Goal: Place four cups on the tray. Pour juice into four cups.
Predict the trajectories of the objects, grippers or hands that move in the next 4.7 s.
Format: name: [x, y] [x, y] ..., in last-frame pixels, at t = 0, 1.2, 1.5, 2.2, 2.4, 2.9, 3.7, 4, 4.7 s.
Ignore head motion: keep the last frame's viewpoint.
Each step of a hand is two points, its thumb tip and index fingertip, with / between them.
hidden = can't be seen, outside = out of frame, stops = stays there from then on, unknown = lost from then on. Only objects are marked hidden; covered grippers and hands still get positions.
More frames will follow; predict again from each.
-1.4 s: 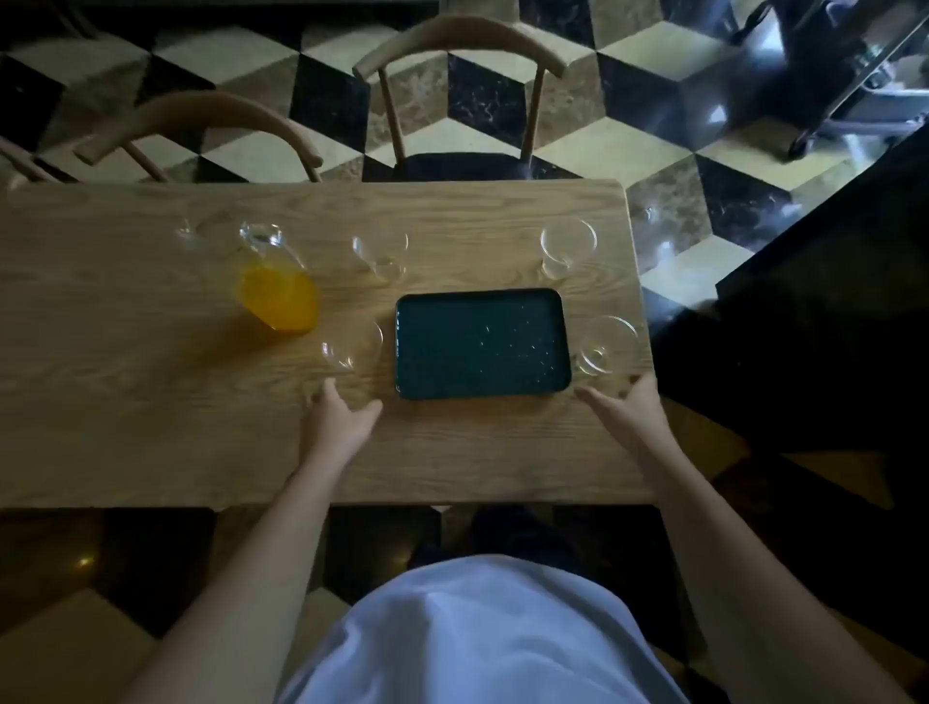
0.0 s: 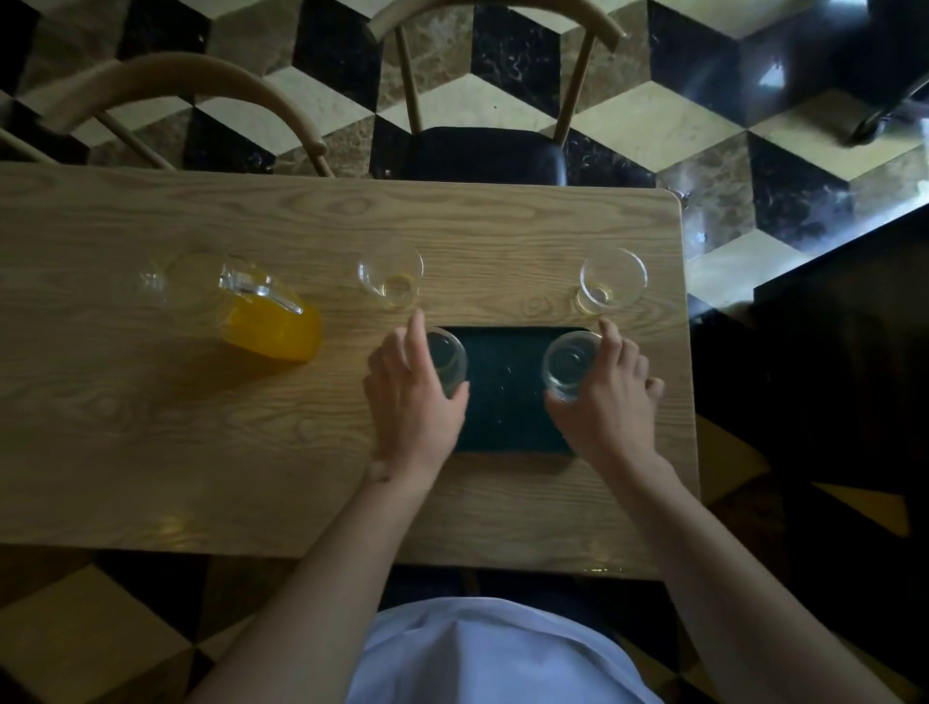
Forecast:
clear plastic cup: [438, 364] [451, 341] stops
clear plastic cup: [575, 366] [536, 338] stops
clear plastic cup: [392, 276] [392, 276] [392, 276] [401, 244] [436, 255] [466, 430] [462, 418] stops
clear plastic cup: [610, 282] [610, 282] [610, 282] [609, 268] [595, 265] [559, 431] [531, 423] stops
left hand: [467, 386]/[412, 314] [402, 298]/[350, 272] [419, 298]/[346, 248] [425, 261]/[355, 204] [461, 283]/[392, 209] [490, 465]/[431, 386] [479, 450]/[436, 378] [489, 455]/[435, 378] [180, 400]/[219, 381]
right hand: [548, 388]/[607, 322] [547, 333]/[606, 297] [583, 312]/[658, 274] [581, 292]/[640, 231] [565, 297]/[632, 216] [531, 468]/[585, 385] [507, 457]/[555, 383] [506, 458]/[556, 382] [358, 344]/[362, 307]

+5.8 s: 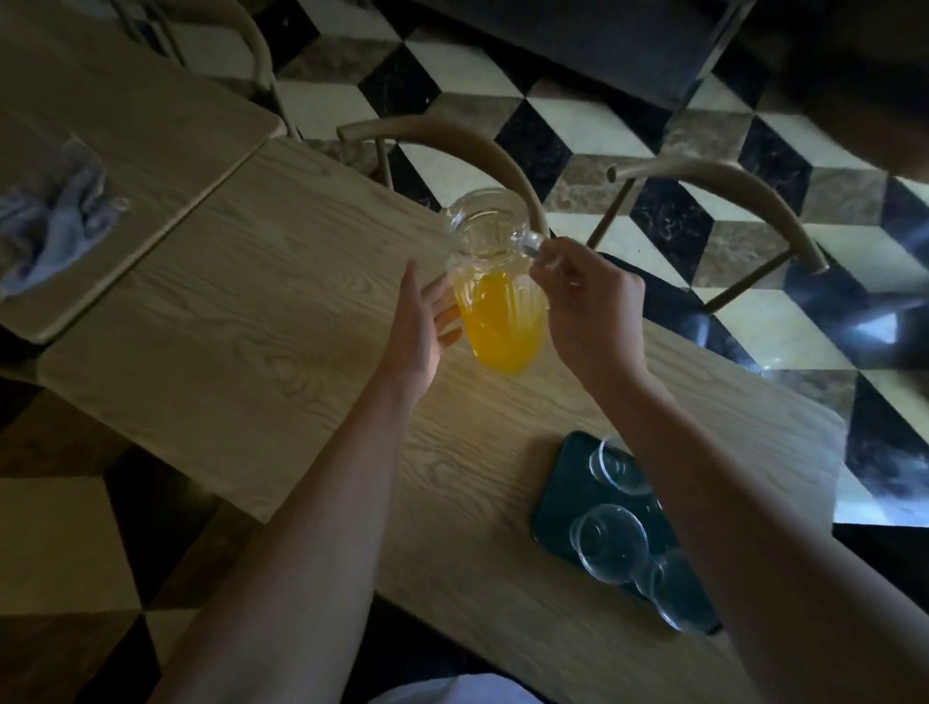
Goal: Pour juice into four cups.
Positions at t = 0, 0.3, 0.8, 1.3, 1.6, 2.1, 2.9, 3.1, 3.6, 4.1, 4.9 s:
ribbed glass pitcher: [496, 284] [618, 272] outside outside outside outside outside outside outside outside outside
left hand: [412, 262]/[466, 266] [526, 241]/[570, 248] [828, 483]/[844, 441] [791, 692]/[844, 674] [734, 697]/[789, 696] [687, 698]/[744, 699] [699, 701]/[741, 685] [698, 700]/[739, 686] [706, 703]/[750, 698] [703, 701]/[748, 697] [694, 689]/[733, 681]
right hand: [540, 262]/[534, 265] [726, 238]/[715, 218] outside outside outside [829, 693]/[813, 675] [812, 661]/[820, 690] [805, 660]/[811, 683] [802, 658]/[803, 673] [800, 654]/[801, 670] [786, 637]/[779, 642]

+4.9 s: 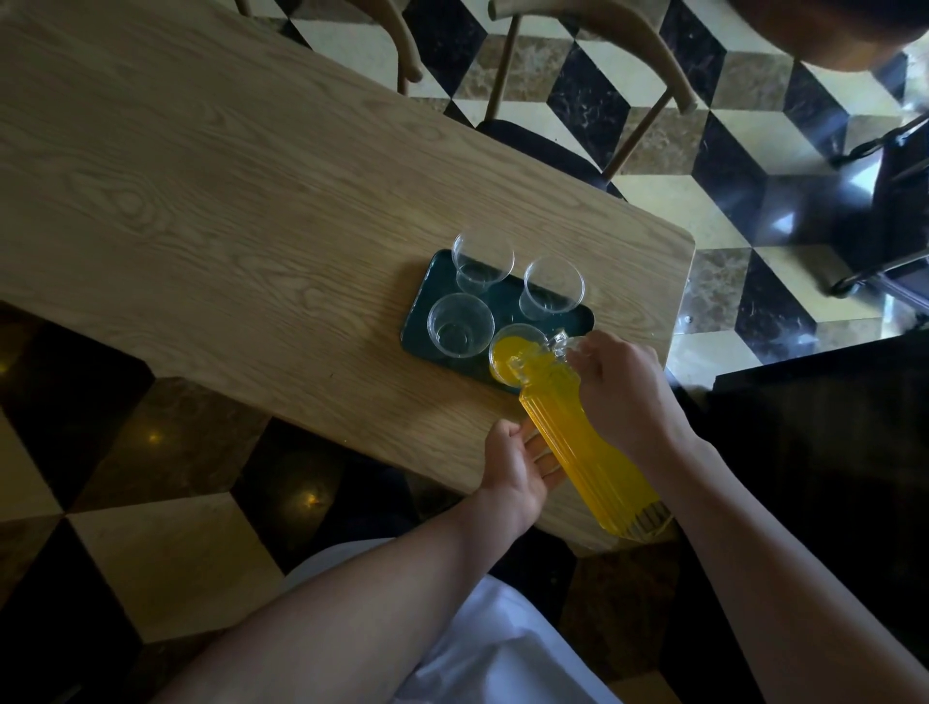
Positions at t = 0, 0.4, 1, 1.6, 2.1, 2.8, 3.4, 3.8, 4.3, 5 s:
ribbed glass pitcher: [588, 438] [578, 422] [627, 376] [629, 358] [633, 358] [635, 358] [635, 357] [631, 355] [637, 351] [649, 338]
left hand: [525, 429]/[557, 418] [516, 409]/[547, 396] [557, 359]/[579, 351] [565, 356]/[591, 346] [569, 362]/[600, 346] [573, 364]/[604, 348] [572, 362]/[604, 346] [568, 359]/[598, 343] [573, 355]/[606, 339] [582, 344]/[619, 325]
right hand: [576, 346]/[576, 358] [599, 351]/[593, 343] [674, 317]/[670, 306] [640, 275]/[635, 280] [624, 271]/[633, 289] [619, 270]/[626, 288] [614, 271]/[625, 288] [608, 267]/[621, 283] [612, 261]/[624, 277] [622, 238]/[632, 259]

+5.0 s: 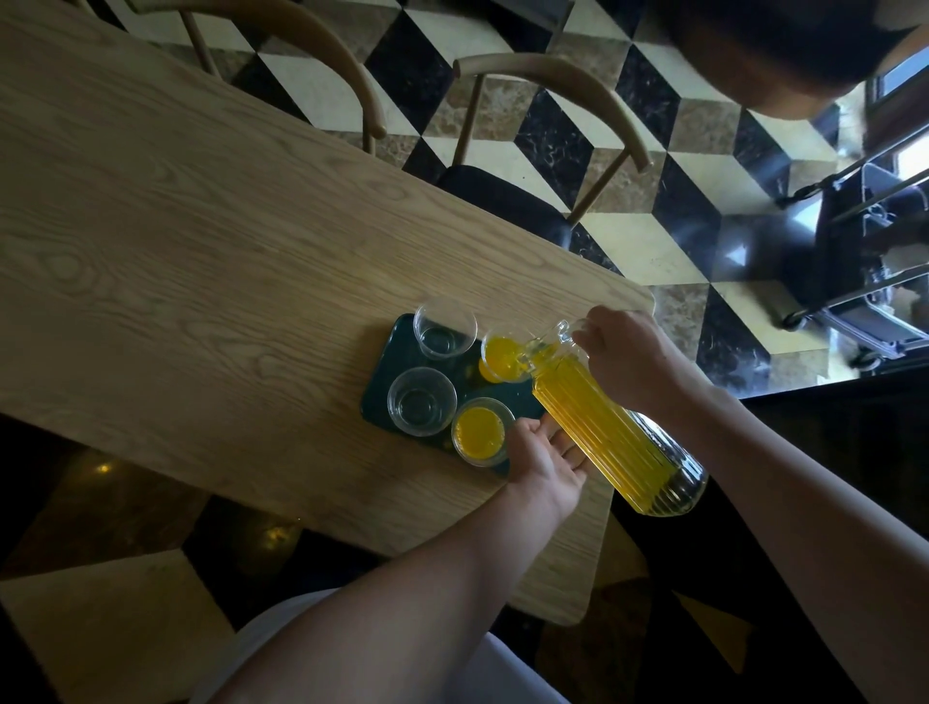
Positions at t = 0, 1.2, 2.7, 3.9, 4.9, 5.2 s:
ribbed glass pitcher: [610, 422] [542, 385] [534, 386] [538, 380] [541, 364] [528, 362]
left hand: [545, 422]/[581, 403] [479, 376]/[510, 362] [473, 370]/[499, 368] [469, 367]/[486, 382] [471, 348]/[482, 361] [474, 344]/[478, 347]
right hand: [581, 325]/[591, 346] [551, 304]/[547, 293] [496, 299]/[506, 313] [489, 289]/[503, 302] [502, 255]/[514, 274] [528, 244]/[536, 265]

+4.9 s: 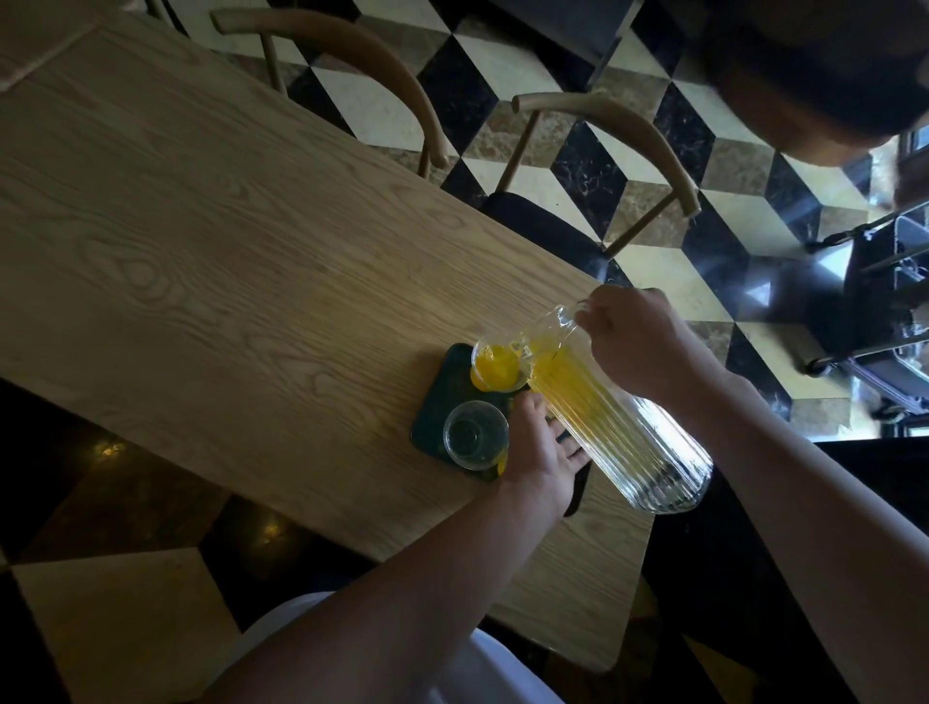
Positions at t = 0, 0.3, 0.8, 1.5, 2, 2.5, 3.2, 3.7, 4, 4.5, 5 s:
ribbed glass pitcher: [611, 415] [600, 413] [586, 464] [544, 546] [542, 547] [543, 548] [548, 541] [552, 532] [561, 522] [567, 506] [560, 490]
left hand: [541, 393]/[542, 402] [546, 390]/[542, 390] [542, 428]/[576, 447] [489, 504]/[522, 499] [488, 510]/[521, 503] [488, 503]/[518, 501] [487, 500]/[508, 500] [492, 498]/[516, 497] [491, 495]/[528, 496] [494, 494]/[542, 488] [502, 488]/[556, 493]
right hand: [583, 307]/[591, 326] [616, 302]/[617, 321] [645, 408]/[638, 398] [549, 480]/[539, 471] [538, 467]/[531, 460] [523, 449]/[526, 466] [517, 440]/[524, 458] [517, 428]/[526, 443] [506, 416]/[522, 427] [494, 399]/[505, 411] [477, 395]/[490, 411]

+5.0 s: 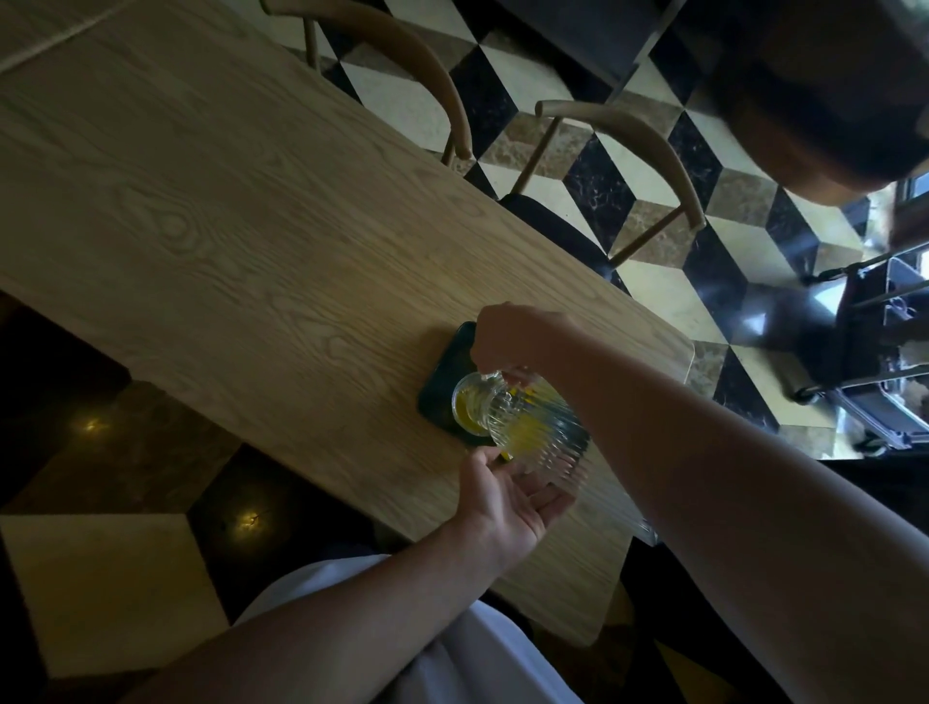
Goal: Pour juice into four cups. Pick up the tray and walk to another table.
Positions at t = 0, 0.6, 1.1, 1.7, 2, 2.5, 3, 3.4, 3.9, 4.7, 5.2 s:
ribbed glass pitcher: [560, 451] [570, 452] [479, 361] [391, 242] [407, 217] [394, 209] [392, 213] stops
left hand: [506, 447]/[557, 454] [511, 449]/[555, 451] [427, 308]/[446, 327] [363, 180]/[383, 219] [363, 203]/[381, 186] [357, 212]/[370, 185] [356, 221]/[371, 189] [339, 224]/[316, 199] [442, 330]/[454, 282] [446, 367]/[450, 315] [435, 377]/[449, 334]
right hand: [491, 354]/[503, 368] [513, 351]/[526, 366] [535, 245]/[522, 266] [489, 212]/[478, 219] [480, 210]/[473, 212] [458, 196]/[444, 195] [457, 199]/[442, 202] [476, 200]/[455, 200] [615, 376]/[645, 355] [581, 459]/[604, 429] [580, 465]/[599, 430]

